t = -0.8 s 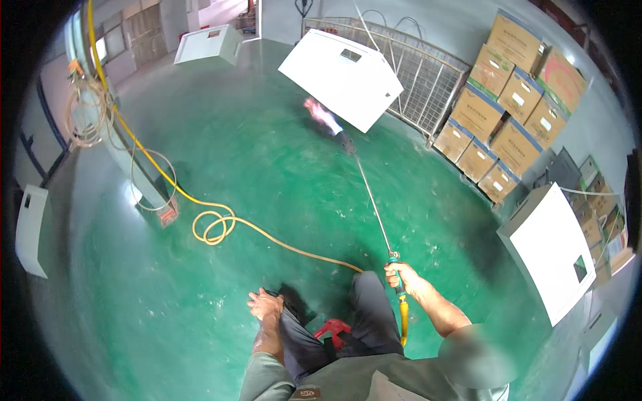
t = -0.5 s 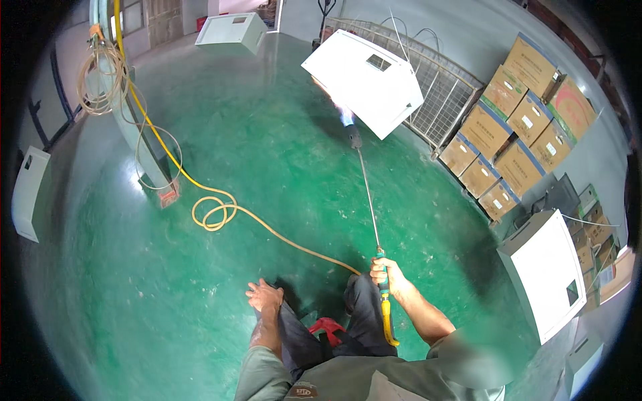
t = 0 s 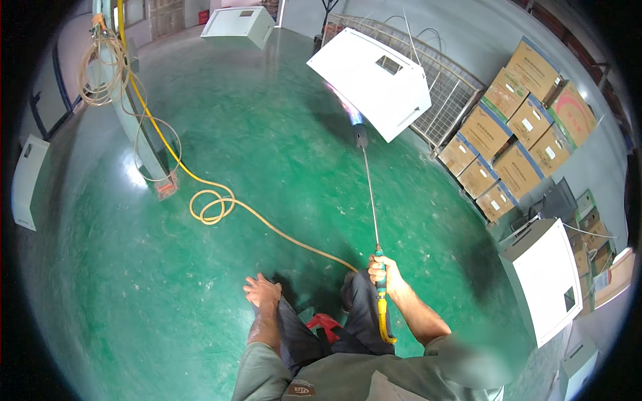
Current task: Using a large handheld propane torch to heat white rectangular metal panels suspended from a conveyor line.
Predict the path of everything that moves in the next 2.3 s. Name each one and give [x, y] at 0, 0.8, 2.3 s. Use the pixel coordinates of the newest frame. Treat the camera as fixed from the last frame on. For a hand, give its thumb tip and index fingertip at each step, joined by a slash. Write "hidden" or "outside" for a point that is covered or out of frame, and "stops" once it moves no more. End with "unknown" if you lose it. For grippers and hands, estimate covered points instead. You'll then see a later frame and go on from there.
long propane torch with yellow hose: [372, 204] [429, 243] [473, 227]
right hand: [377, 257]/[375, 258] [420, 316]/[422, 317] [494, 316]/[500, 306]

